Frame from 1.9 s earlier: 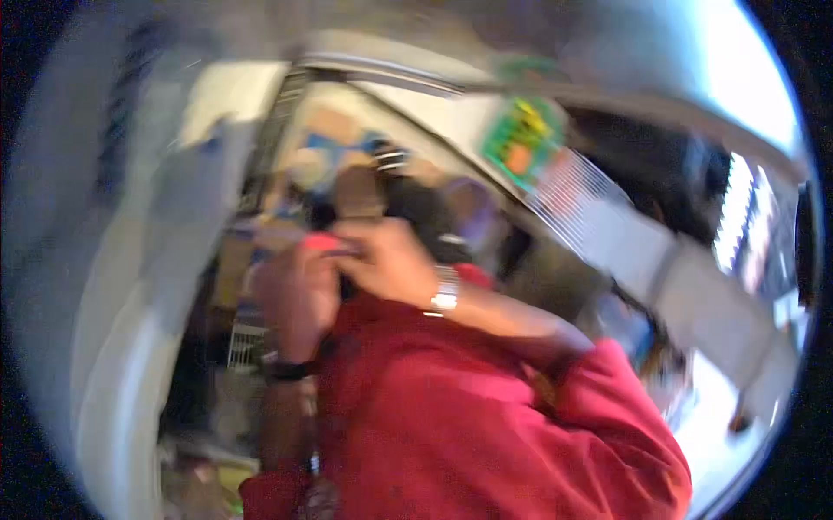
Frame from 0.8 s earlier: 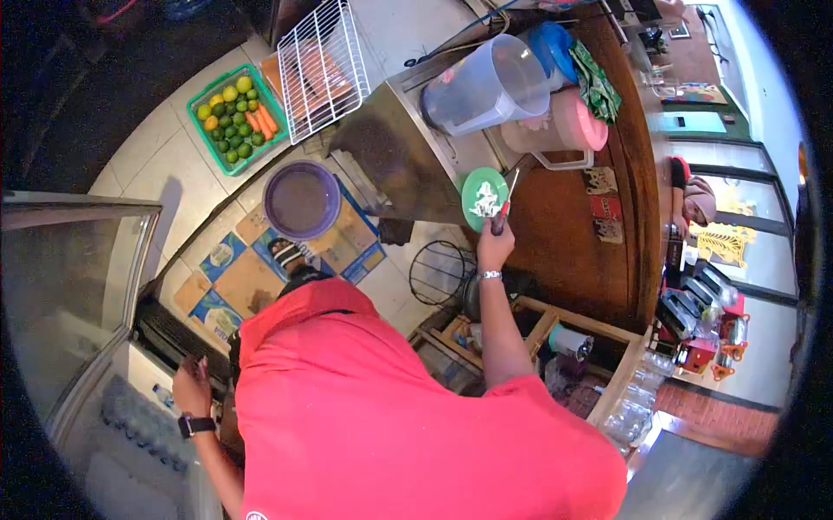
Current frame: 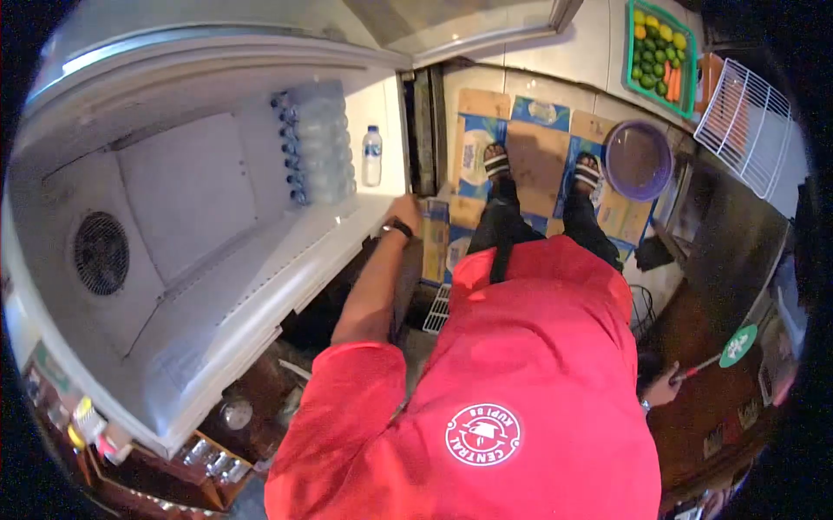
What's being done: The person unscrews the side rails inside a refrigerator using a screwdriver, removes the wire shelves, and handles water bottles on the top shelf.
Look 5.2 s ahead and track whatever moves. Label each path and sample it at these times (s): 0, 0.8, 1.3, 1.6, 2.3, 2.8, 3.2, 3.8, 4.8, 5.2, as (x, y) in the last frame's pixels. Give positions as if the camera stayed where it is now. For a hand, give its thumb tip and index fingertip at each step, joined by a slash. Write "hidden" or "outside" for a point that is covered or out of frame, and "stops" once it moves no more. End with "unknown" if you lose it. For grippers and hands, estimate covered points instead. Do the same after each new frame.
red and black screwdriver: (690, 372) (675, 371) (663, 362) (651, 383) (649, 409) (683, 376) (572, 231) (426, 277) hidden hidden
left hand: (418, 205)/(413, 207) (342, 219)/(342, 221) (336, 217)/(338, 217) (371, 159)/(371, 160) (742, 360)/(745, 352) (683, 269)/(681, 258) (545, 253)/(552, 227) (423, 280)/(430, 278) (432, 282)/(442, 271) (424, 278)/(435, 266)
right hand: (676, 363)/(676, 374) (654, 369)/(665, 371) (643, 360)/(644, 366) (627, 378)/(628, 383) (646, 403)/(639, 406) (679, 375)/(679, 374) (574, 263)/(581, 247) (313, 203)/(317, 199) (277, 139)/(276, 144) (267, 104)/(263, 101)

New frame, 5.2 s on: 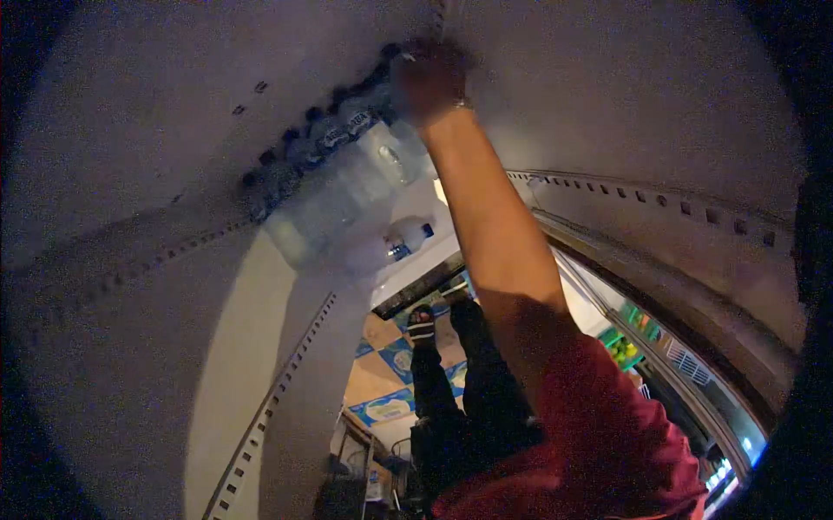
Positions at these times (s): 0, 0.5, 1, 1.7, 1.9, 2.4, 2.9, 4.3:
red and black screwdriver: hidden hidden hidden hidden hidden (373, 509) outside hidden
handful of white plastic shelf clips: (410, 57) (428, 115) (516, 217) (508, 214) (508, 206) (607, 424) outside outside
left hand: (383, 462)/(397, 453) (379, 465)/(395, 456) (374, 481)/(392, 471) (358, 493)/(378, 483) (352, 488)/(373, 479) (377, 510)/(377, 508) outside unknown
right hand: (408, 59)/(407, 46) (451, 103)/(441, 96) (530, 186)/(516, 182) (529, 185)/(521, 181) (526, 175)/(519, 178) (628, 409)/(619, 408) (587, 519)/(586, 519) outside

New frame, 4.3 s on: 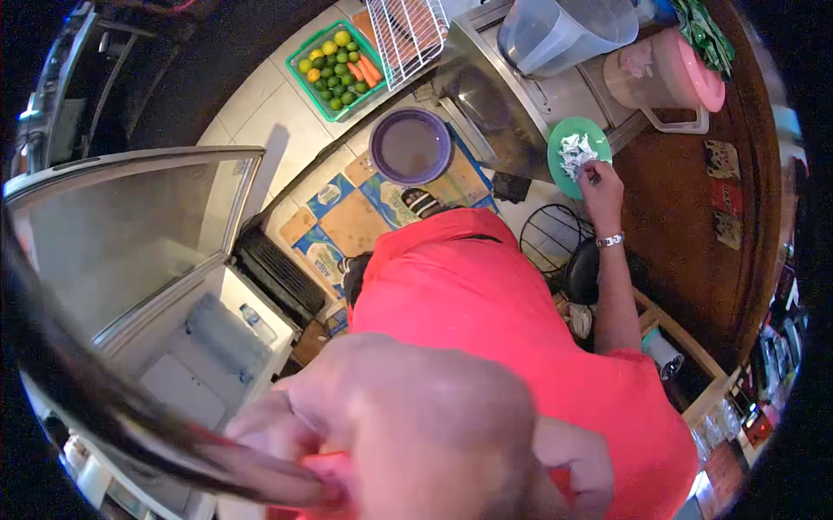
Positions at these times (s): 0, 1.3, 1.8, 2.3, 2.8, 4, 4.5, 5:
red and black screwdriver: (319, 484) (235, 364) (244, 345) (252, 357) (248, 358) (252, 360) (252, 358) (249, 353)
left hand: outside (235, 374)/(238, 369) (246, 347)/(250, 350) (250, 363)/(257, 366) (250, 366)/(257, 367) (257, 364)/(258, 363) (259, 366)/(256, 361) (253, 363)/(252, 358)
right hand: (582, 171)/(586, 169) (233, 356)/(230, 353) (235, 339)/(239, 335) (248, 348)/(252, 345) (243, 352)/(243, 352) (245, 355)/(244, 355) (244, 351)/(245, 352) (245, 350)/(247, 345)

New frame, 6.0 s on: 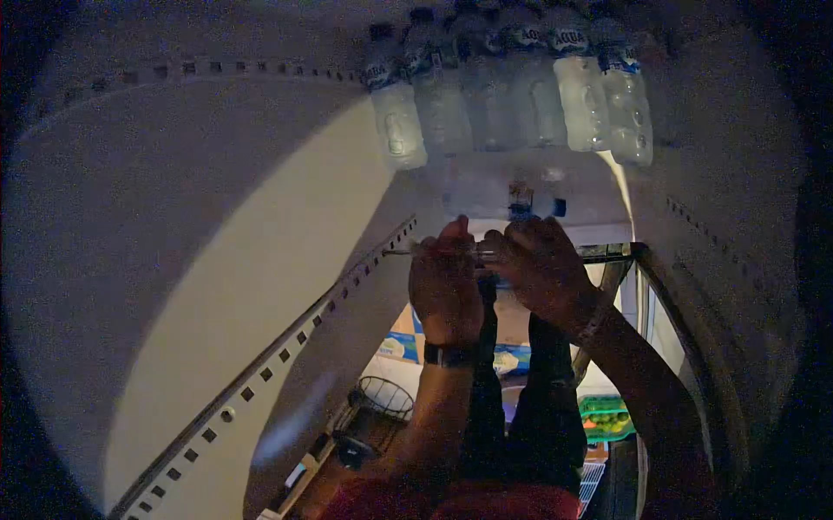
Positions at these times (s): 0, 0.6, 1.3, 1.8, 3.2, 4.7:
red and black screwdriver: (465, 252) (466, 257) (463, 266) (460, 251) (477, 268) (459, 256)
small metal screw: (385, 252) (385, 253) (388, 254) (387, 254) (388, 254) (369, 257)
left hand: (455, 251)/(448, 220) (417, 237)/(429, 234) (423, 232)/(439, 270) (416, 226)/(428, 260) (427, 228)/(437, 273) (405, 226)/(421, 255)
right hand: (483, 267)/(496, 237) (505, 277)/(510, 269) (501, 286)/(497, 269) (506, 261)/(497, 241) (510, 293)/(507, 276) (492, 251)/(502, 220)

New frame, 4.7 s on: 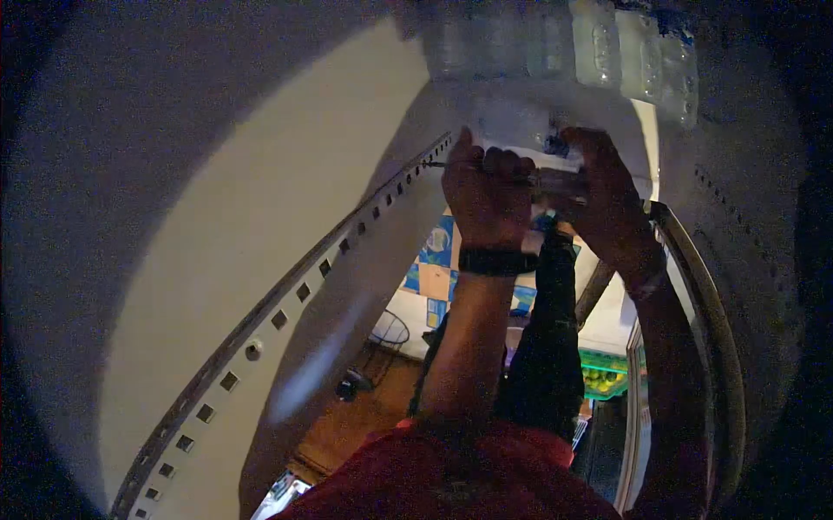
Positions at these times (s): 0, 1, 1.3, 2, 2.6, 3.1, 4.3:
red and black screwdriver: (517, 174) (541, 179) (607, 251) (525, 432) (436, 496) hidden (516, 503)
left hand: (463, 138)/(477, 169) (437, 165)/(444, 145) (530, 248)/(529, 243) (499, 425)/(499, 418) (455, 464)/(468, 458) (482, 514)/(483, 507) (549, 512)/(563, 492)
right hand: (550, 173)/(561, 146) (567, 200)/(576, 190) (565, 256)/(571, 250) (504, 434)/(513, 426) (438, 492)/(438, 488) (421, 460)/(417, 461) (507, 495)/(516, 493)

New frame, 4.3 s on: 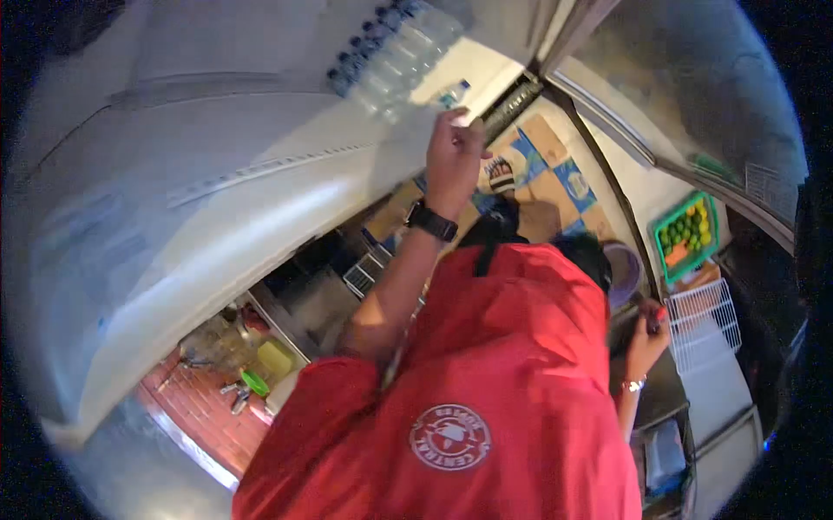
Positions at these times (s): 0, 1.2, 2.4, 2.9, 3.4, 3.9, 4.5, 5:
red and black screwdriver: (660, 316) (424, 120) stops
left hand: (475, 126)/(467, 116) (420, 111)/(420, 115) (420, 116)/(416, 118) (416, 115)/(413, 115) (417, 115)/(412, 116) (415, 114)/(406, 120) stops
right hand: (642, 315)/(648, 305) (436, 113)/(441, 114) (441, 111)/(426, 111) (427, 113)/(426, 111) (429, 111)/(433, 115) (430, 115)/(434, 117) (437, 114)/(431, 115) (426, 113)/(432, 117)

